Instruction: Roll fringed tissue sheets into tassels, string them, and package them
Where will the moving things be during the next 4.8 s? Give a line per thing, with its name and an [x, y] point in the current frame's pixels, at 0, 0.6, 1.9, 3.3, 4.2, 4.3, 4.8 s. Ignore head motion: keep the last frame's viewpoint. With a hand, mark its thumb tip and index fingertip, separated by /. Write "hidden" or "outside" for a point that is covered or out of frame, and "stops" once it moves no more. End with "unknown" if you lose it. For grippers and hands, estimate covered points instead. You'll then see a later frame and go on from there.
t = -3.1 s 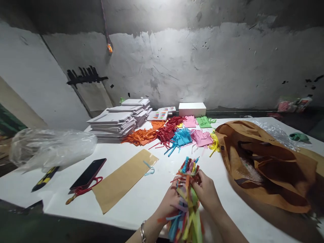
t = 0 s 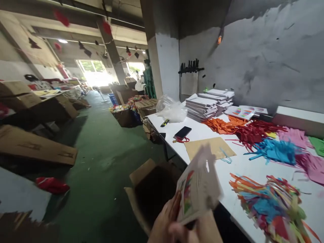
white printed packaging envelope: [197, 186] [161, 209] [150, 200] [154, 202] [204, 226] [215, 229] outside
left hand: [182, 222]/[182, 199] [163, 185]/[170, 184] [152, 192]/[158, 183] [147, 179]/[150, 176] unknown
right hand: [186, 211]/[197, 179] [188, 192]/[186, 182] [163, 198]/[165, 190] [175, 193]/[173, 185] [223, 216]/[228, 198] [240, 219]/[250, 202] outside

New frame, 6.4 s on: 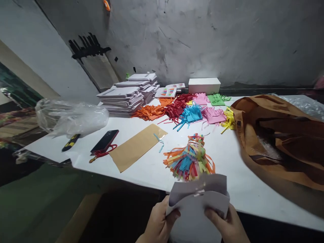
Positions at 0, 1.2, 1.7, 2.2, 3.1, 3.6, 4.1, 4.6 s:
white printed packaging envelope: [197, 213] [199, 221] [202, 219] [202, 213] [207, 218] [206, 209] [206, 213] [209, 215]
left hand: [176, 209]/[179, 213] [178, 220]/[183, 215] [176, 197]/[171, 186] [177, 200]/[171, 198] [181, 200]/[175, 205] [183, 204]/[178, 204] [180, 193]/[187, 187] [186, 186]/[197, 196]

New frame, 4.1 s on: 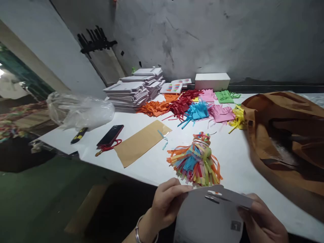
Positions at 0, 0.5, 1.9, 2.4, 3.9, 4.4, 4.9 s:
white printed packaging envelope: [212, 219] [216, 225] [211, 210] [211, 211] [212, 217] [210, 216] [209, 205]
left hand: [183, 195]/[192, 190] [191, 190]/[203, 202] [212, 172]/[219, 167] [213, 174]/[222, 169] [218, 182]/[231, 175] [221, 183]/[230, 175] [223, 175]/[218, 181]
right hand: [240, 207]/[235, 206] [243, 204]/[237, 208] [223, 179]/[215, 169] [225, 181]/[225, 176] [230, 197]/[223, 182] [226, 195]/[228, 192] [222, 196]/[241, 202]

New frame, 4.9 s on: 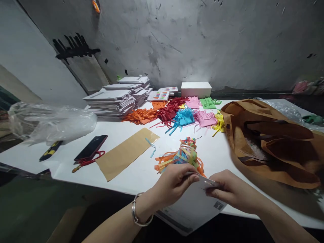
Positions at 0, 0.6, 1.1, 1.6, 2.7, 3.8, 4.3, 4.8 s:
white printed packaging envelope: [191, 206] [193, 216] [156, 227] [76, 225] outside [87, 242] outside hidden
tan sheet of clear round stickers: [127, 153] [127, 153] [127, 153] [127, 153] [124, 181] [123, 177] [121, 177] hidden
left hand: [202, 175]/[200, 182] [177, 174]/[183, 185] [154, 212]/[171, 215] [66, 198]/[73, 207] [110, 203]/[121, 195] [106, 195]/[119, 189] [108, 196]/[120, 188] unknown
right hand: [204, 196]/[219, 199] [216, 193]/[228, 207] unknown

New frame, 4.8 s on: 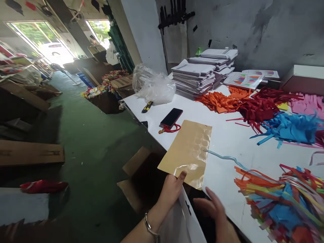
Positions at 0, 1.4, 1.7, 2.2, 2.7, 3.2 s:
multicolored tassel bundle: [283, 202] [283, 202] [283, 202] [283, 202] [283, 202] [293, 210]
white printed packaging envelope: hidden hidden outside outside [250, 172] [223, 154]
right hand: [199, 227]/[210, 189] outside outside outside outside/[305, 221] [272, 182]/[290, 173]

